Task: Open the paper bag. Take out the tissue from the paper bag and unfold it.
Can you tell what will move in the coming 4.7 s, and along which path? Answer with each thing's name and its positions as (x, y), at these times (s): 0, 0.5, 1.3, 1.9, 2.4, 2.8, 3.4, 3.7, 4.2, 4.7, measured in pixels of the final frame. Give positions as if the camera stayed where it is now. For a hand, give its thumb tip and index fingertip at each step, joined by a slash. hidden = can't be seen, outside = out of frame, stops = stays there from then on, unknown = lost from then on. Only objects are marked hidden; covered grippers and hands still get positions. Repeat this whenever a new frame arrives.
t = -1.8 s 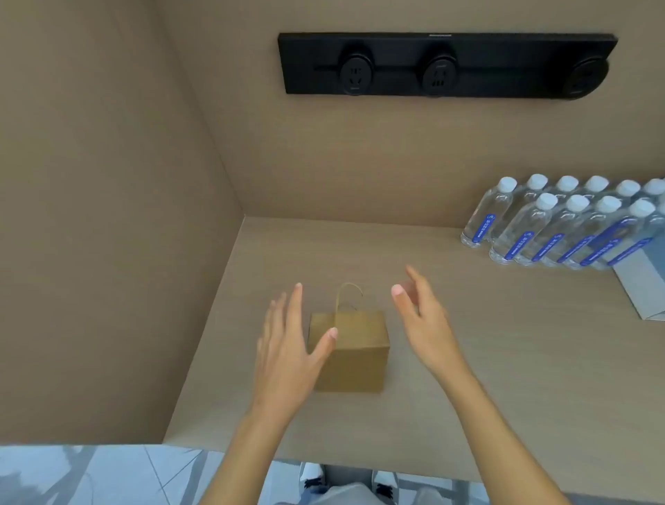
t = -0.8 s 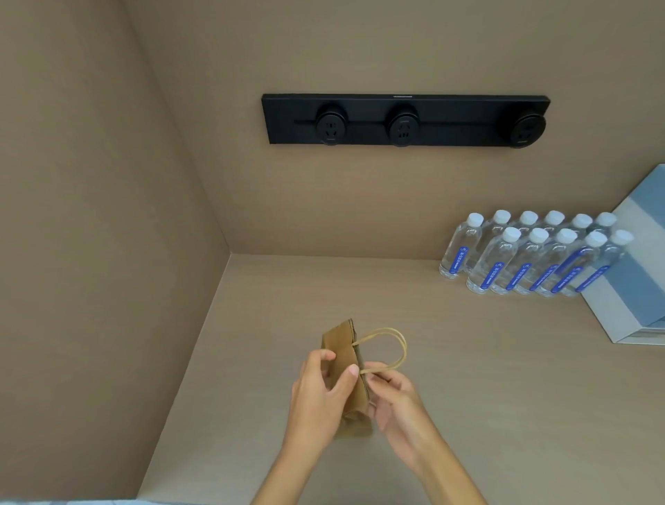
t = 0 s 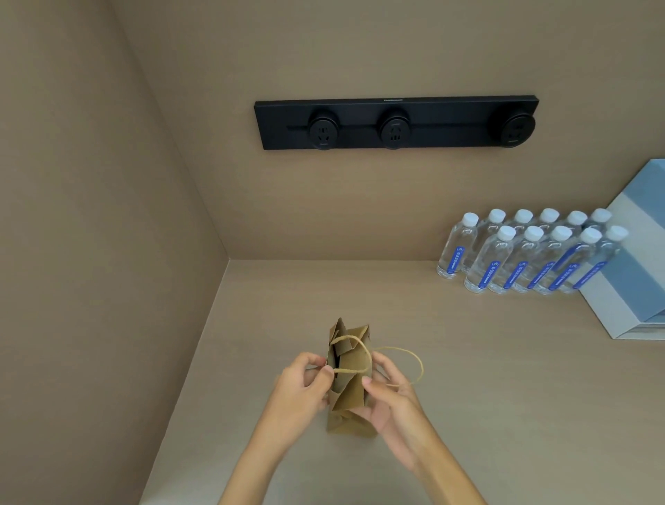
small brown paper bag: (350, 380) (347, 382) (350, 393) (354, 401) (345, 393) (358, 393) (357, 387) (352, 381) (352, 396) (352, 396)
white tissue: hidden hidden hidden hidden hidden hidden hidden hidden (353, 324) (352, 287)
left hand: (326, 367)/(330, 367) (311, 384)/(294, 400) (304, 361)/(322, 366) (309, 400)/(324, 358) (315, 412)/(317, 354) (315, 410)/(318, 353) (316, 405)/(318, 350) (315, 381)/(322, 339) (344, 355)/(346, 315) (363, 310)/(327, 238)
right hand: (356, 379)/(356, 351) (382, 391)/(373, 365) (387, 421)/(364, 366) (396, 388)/(390, 382) (377, 396)/(389, 411) (386, 393)/(389, 399) (356, 402)/(352, 392) (346, 373)/(338, 367) (359, 291)/(348, 285) (400, 249)/(370, 234)

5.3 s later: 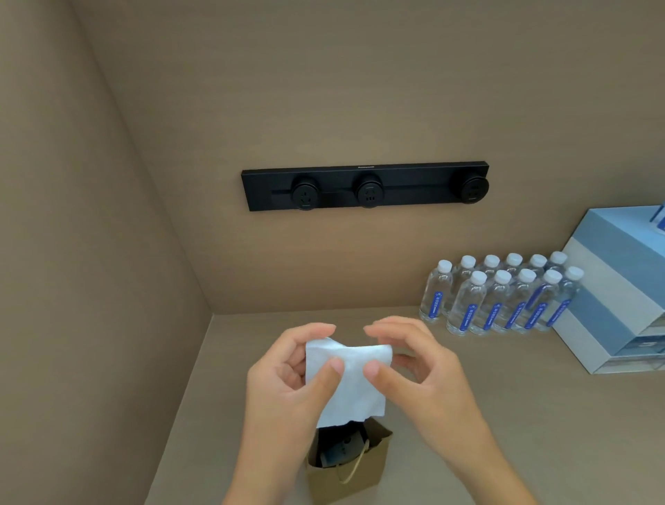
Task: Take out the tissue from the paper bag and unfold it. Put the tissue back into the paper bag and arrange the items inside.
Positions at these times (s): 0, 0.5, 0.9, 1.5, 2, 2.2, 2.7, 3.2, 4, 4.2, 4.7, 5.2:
small brown paper bag: (348, 462) (348, 462) (348, 462) (340, 432) (331, 450) (335, 452) (330, 451) (327, 444) (335, 458) (334, 455) (331, 443) (333, 444)
white tissue: (349, 383) (354, 387) (373, 374) (360, 401) (329, 424) (311, 436) hidden hidden hidden hidden hidden hidden
small gray packet: (342, 450) (342, 450) (342, 450) (342, 450) (342, 450) hidden hidden hidden (308, 471) (312, 471) (322, 471) (326, 473)
left hand: (342, 364)/(334, 332) (333, 371)/(333, 356) (346, 355)/(353, 362) (321, 419)/(335, 404) (306, 474)/(310, 421) (309, 484)/(309, 411) (305, 487)/(300, 404) (300, 483)/(290, 407) (312, 487)/(297, 414) (314, 484)/(298, 413) (307, 482)/(292, 409) (310, 482)/(298, 410)
right hand: (363, 366)/(362, 332) (368, 361)/(367, 362) (386, 344)/(370, 330) (366, 405)/(384, 407) (346, 424)/(349, 427) (326, 446)/(328, 455) (302, 474)/(300, 476) (322, 456)/(323, 451) (321, 464)/(320, 454) (320, 470)/(319, 467) (348, 461)/(357, 468) (361, 462)/(365, 467)

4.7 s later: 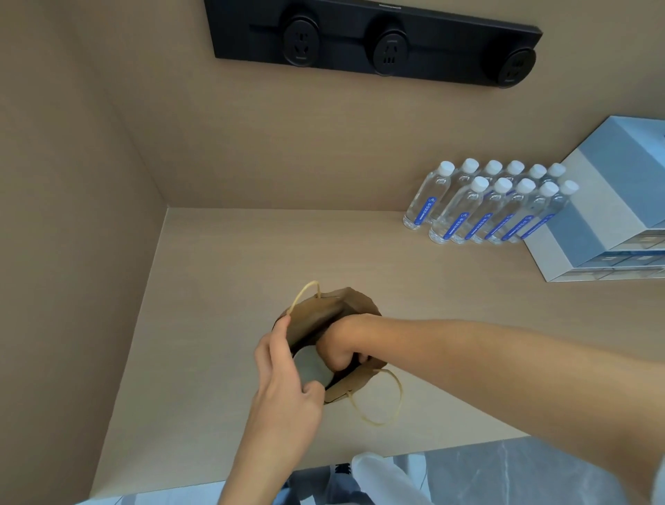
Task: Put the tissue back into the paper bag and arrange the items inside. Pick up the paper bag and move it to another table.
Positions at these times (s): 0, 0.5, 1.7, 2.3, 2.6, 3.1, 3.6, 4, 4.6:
small brown paper bag: (332, 346) (334, 347) (340, 339) (344, 346) (345, 360) (341, 360) (339, 362) (455, 390) outside
small gray packet: (313, 367) (316, 368) (319, 362) (339, 353) hidden hidden hidden hidden hidden
left hand: (307, 381)/(288, 313) (309, 381)/(295, 313) (321, 369)/(317, 300) (325, 337)/(320, 302) (314, 325)/(329, 341) (327, 361)/(327, 338) (319, 352)/(325, 345) (439, 370)/(445, 368) outside
right hand: (339, 357)/(347, 363) (351, 358)/(355, 362) (333, 360)/(326, 353) (390, 292)/(373, 294) (371, 305)/(371, 325) (360, 352)/(362, 328) (366, 349)/(362, 343) (494, 392)/(493, 385) outside

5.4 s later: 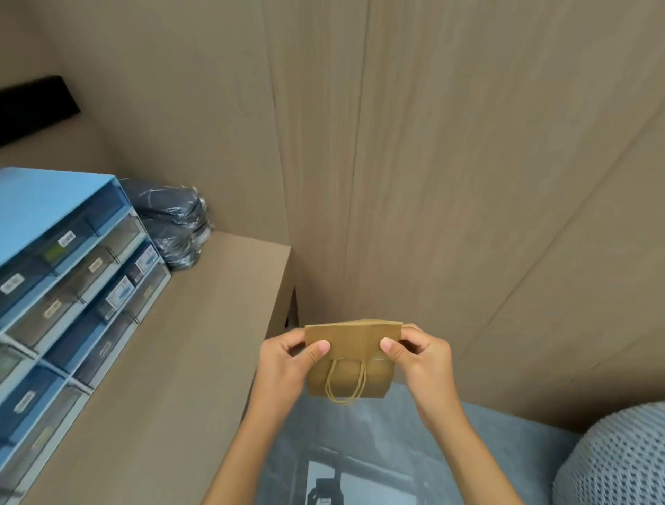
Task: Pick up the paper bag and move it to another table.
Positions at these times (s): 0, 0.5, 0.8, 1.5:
small brown paper bag: (351, 359) (246, 265) (187, 287) (172, 309)
left hand: (325, 341)/(331, 332) (224, 268)/(228, 259) (165, 301)/(170, 292) (154, 330)/(150, 317)
right hand: (382, 341)/(377, 341) (258, 250)/(252, 246) (191, 271)/(185, 268) (174, 292)/(166, 290)

